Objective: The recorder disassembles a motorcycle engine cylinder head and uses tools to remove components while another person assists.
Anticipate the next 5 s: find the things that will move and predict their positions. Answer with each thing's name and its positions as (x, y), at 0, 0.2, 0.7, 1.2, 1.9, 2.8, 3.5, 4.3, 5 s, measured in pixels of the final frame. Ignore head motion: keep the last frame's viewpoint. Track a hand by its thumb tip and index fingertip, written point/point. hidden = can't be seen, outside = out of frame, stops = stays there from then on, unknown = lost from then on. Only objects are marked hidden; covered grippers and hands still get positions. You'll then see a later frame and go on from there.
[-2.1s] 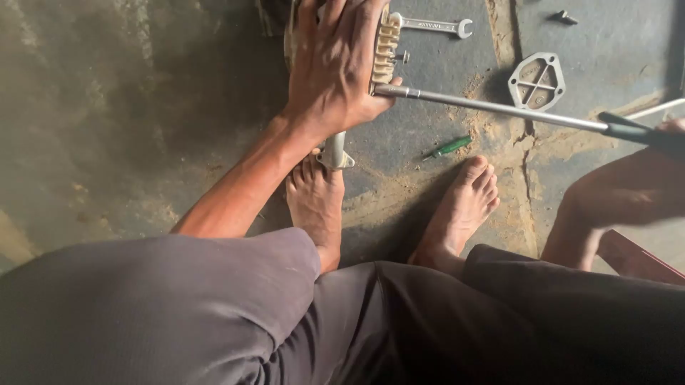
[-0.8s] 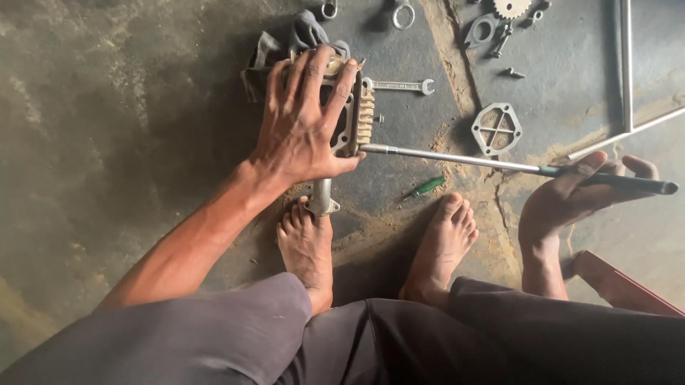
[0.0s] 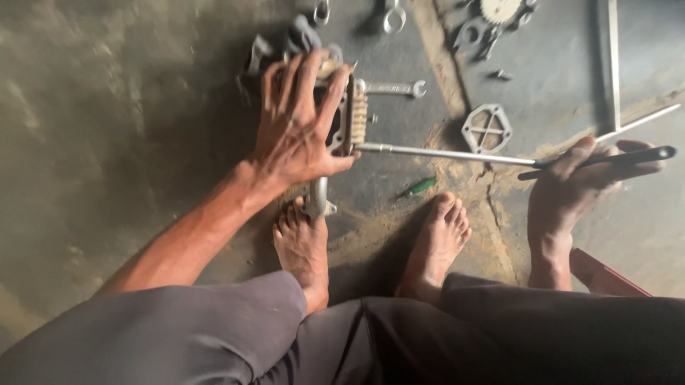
T-handle socket wrench with green grip: (508, 160) (500, 158) (533, 131) (527, 115) (516, 109) (516, 105) (517, 155) (508, 162) (501, 160)
left hand: (350, 159)/(342, 70) (347, 162)/(339, 75) (354, 152)/(342, 68) (351, 156)/(341, 68) (350, 157)/(335, 66) (354, 141)/(334, 64) (357, 149)/(334, 63) (357, 151)/(340, 66) (350, 148)/(337, 64)
right hand: (582, 159)/(627, 153) (596, 139)/(612, 129) (651, 121)/(673, 114) (654, 100)/outside (634, 90)/outside (617, 63)/(617, 72) (634, 139)/(623, 134) (626, 178)/(619, 156) (602, 154)/(614, 141)

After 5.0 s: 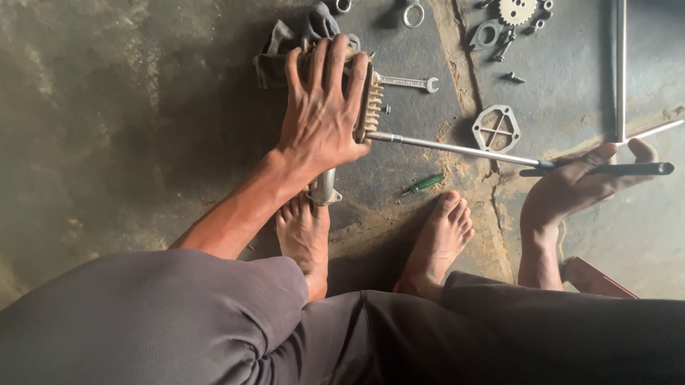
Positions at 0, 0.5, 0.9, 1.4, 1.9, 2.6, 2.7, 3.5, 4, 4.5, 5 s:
T-handle socket wrench with green grip: (512, 159) (509, 166) (513, 163) (518, 157) (512, 130) (504, 120) (502, 124) (554, 124) (573, 169) (570, 169) (567, 175)
finned metal cylinder head with intake pipe: (336, 105) (337, 106) (336, 105) (341, 116) (338, 120) (334, 101) (333, 118) (356, 125) (356, 92) (353, 90) (344, 91)
left hand: (365, 139)/(360, 54) (361, 140)/(358, 58) (364, 133)/(359, 57) (366, 153)/(362, 67) (370, 152)/(358, 61) (364, 139)/(355, 58) (363, 147)/(353, 63) (377, 177)/(363, 70) (379, 160)/(367, 91) (369, 147)/(329, 77) (363, 144)/(309, 71)
right hand: (612, 156)/(623, 144) (604, 147)/(608, 140) (599, 156)/(646, 158) (649, 158)/(659, 153) (651, 119)/(654, 118) (615, 91)/(629, 80) (595, 96)/(627, 85) (671, 127)/(681, 122) (614, 213)/(613, 214) (611, 216)/(621, 222) (430, 156)/(435, 129)

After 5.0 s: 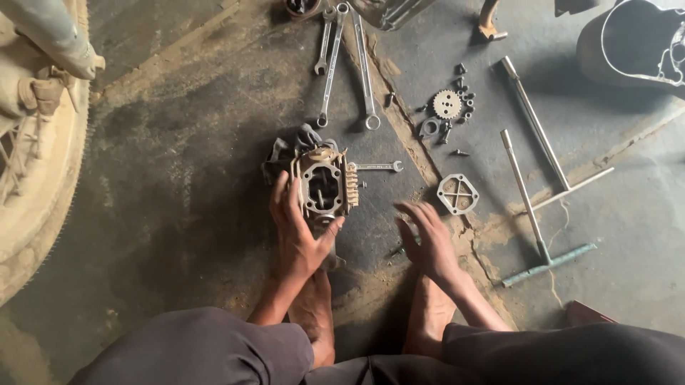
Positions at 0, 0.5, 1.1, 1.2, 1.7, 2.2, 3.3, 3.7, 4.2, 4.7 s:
finned metal cylinder head with intake pipe: (323, 188) (323, 182) (328, 191) (330, 190) (333, 188) (335, 189) (296, 142) (316, 86) outside outside
left hand: (343, 222)/(297, 180) (329, 214)/(297, 194) (345, 216)/(295, 181) (342, 217)/(281, 165) (292, 180)/(368, 172) (283, 215)/(357, 167) (301, 208)/(204, 54) (327, 159)/(223, 14) (243, 17)/outside outside
right hand: (398, 224)/(397, 203) (365, 199)/(364, 178) (369, 212)/(372, 195) (364, 223)/(363, 211) (329, 272)/(337, 239) (343, 268)/(352, 245) (494, 205)/(490, 31) (384, 139)/(380, 47) (294, 53)/(278, 34) outside

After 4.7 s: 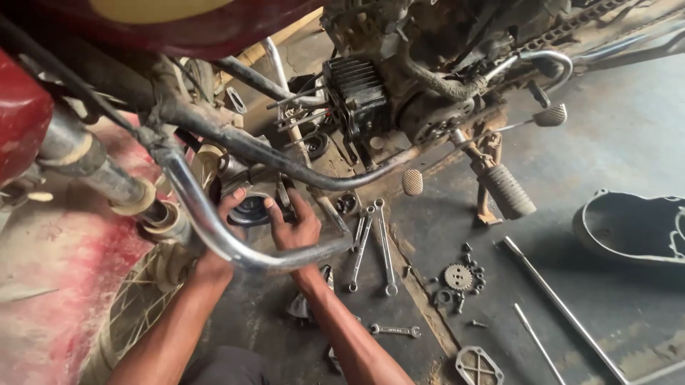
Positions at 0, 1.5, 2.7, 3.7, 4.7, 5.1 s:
finned metal cylinder head with intake pipe: (254, 187) (267, 151) (258, 145) (263, 146) (265, 138) (266, 133)
left hand: (241, 195)/(250, 191) (241, 169)/(239, 160) (211, 168)/(221, 171) (221, 175)/(226, 174) (240, 180)/(238, 171) (236, 175)/(241, 172)
right hand: (266, 203)/(290, 188) (274, 182)/(313, 155) (281, 181)/(306, 165) (285, 182)/(308, 165) (290, 184)/(313, 163) (293, 185)/(320, 165)

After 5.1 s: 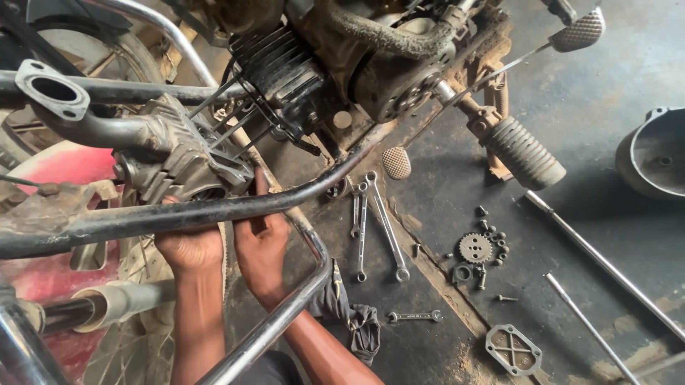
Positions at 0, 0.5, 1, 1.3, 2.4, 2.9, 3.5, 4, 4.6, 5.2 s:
finned metal cylinder head with intake pipe: (180, 155) (196, 140) (202, 131) (200, 133) (208, 110) (214, 112) (217, 110) (215, 107) (200, 115) (193, 124)
left hand: (164, 217)/(171, 209) (192, 182)/(182, 178) (197, 162)/(158, 131) (198, 165)/(156, 135) (240, 164)/(232, 161) (241, 159)/(234, 158) (240, 149)/(189, 138) (234, 140)/(181, 122) (222, 149)/(168, 126) (218, 158)/(165, 144)
right hand: (236, 210)/(263, 172) (265, 216)/(257, 206) (247, 253)/(248, 232) (280, 348)/(291, 347) (281, 157)/(283, 124) (277, 162)/(280, 121) (266, 160)/(280, 117) (265, 152)/(284, 109) (249, 153)/(267, 117) (241, 165)/(243, 129)

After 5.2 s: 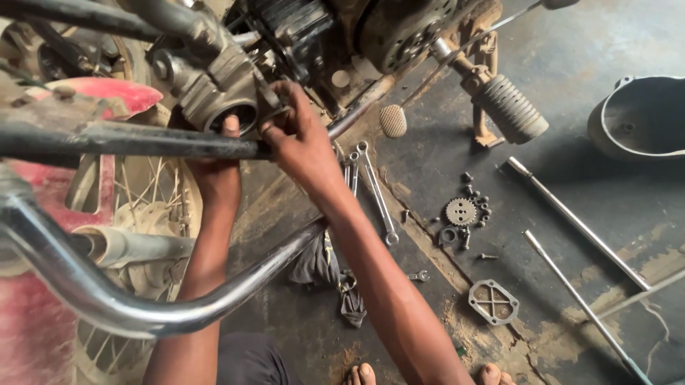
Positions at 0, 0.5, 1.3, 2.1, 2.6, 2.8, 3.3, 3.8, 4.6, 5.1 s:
left hand: (235, 124)/(178, 109) (220, 157)/(221, 164) (241, 144)/(235, 113) (239, 115)/(192, 120) (241, 103)/(176, 97) (239, 105)/(184, 99) (240, 108)/(167, 101) (243, 111)/(168, 99) (226, 114)/(212, 130) (229, 117)/(216, 133)
right hand: (264, 128)/(267, 92) (264, 110)/(262, 102) (255, 106)/(262, 107) (250, 106)/(260, 107) (247, 102)/(246, 89) (242, 101)/(247, 86) (261, 134)/(257, 109) (238, 135)/(243, 102) (227, 134)/(240, 95) (241, 119)/(225, 102)

